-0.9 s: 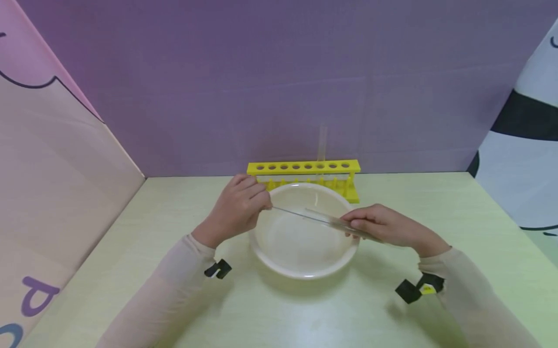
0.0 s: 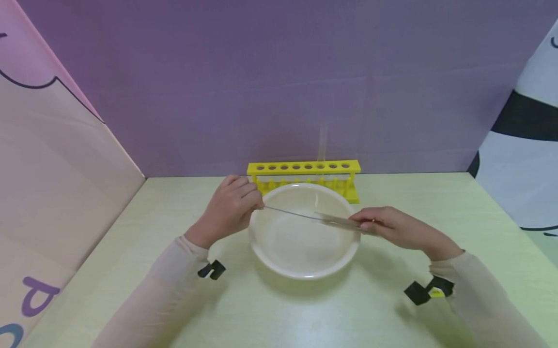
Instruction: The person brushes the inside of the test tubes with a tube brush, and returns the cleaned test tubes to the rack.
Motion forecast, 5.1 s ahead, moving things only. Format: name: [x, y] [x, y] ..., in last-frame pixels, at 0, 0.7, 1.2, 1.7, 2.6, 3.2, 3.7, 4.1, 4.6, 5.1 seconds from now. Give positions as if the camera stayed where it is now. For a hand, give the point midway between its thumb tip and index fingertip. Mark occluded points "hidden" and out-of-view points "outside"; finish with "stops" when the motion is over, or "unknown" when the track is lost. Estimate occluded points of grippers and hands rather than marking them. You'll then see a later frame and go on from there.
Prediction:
wire tube brush with tan bristles: [314, 218] [310, 214] [307, 212] [303, 210] [294, 210] [285, 203] [278, 202] [277, 203] [279, 218] [282, 219]
clear glass test tube: [353, 225] [357, 221] [363, 219] [368, 217] [376, 216] [380, 211] [385, 197] [384, 178] [382, 167] [380, 159]
left hand: [262, 203] [258, 205] [254, 205] [249, 206] [239, 208] [229, 203] [222, 203] [222, 204] [230, 210] [235, 210]
right hand: [355, 226] [361, 226] [367, 223] [371, 220] [378, 219] [385, 214] [385, 201] [383, 183] [382, 172] [381, 164]

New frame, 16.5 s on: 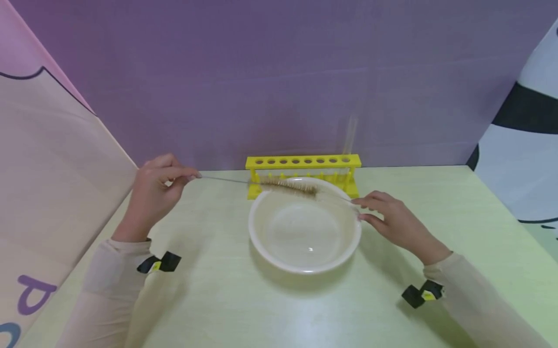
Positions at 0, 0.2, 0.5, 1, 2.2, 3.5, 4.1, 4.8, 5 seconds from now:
wire tube brush with tan bristles: [256, 183] [256, 183] [259, 183] [259, 186] [263, 187] [274, 193] [279, 194] [286, 198] [289, 199]
left hand: [196, 174] [196, 174] [198, 174] [199, 177] [203, 173] [215, 178] [222, 181] [230, 185] [232, 186]

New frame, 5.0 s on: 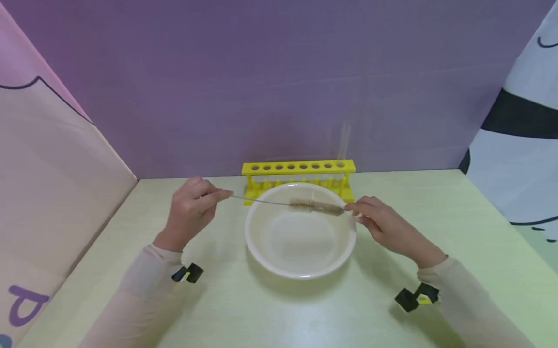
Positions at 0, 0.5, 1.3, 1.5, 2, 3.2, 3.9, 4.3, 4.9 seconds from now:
wire tube brush with tan bristles: [284, 204] [290, 206] [295, 209] [297, 209] [302, 213] [314, 215] [320, 218] stops
clear glass test tube: [345, 212] [344, 213] [341, 215] [340, 215] [337, 217] [328, 215] [319, 215] stops
left hand: [228, 193] [233, 193] [240, 195] [241, 196] [246, 198] [261, 200] [268, 203] [271, 203] [272, 198]
right hand: [353, 215] [350, 216] [347, 218] [346, 218] [341, 218] [333, 217] [325, 217] stops

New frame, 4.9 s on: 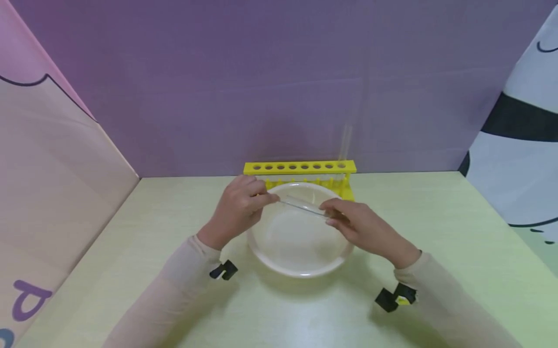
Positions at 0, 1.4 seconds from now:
left hand: [274, 197] [281, 207]

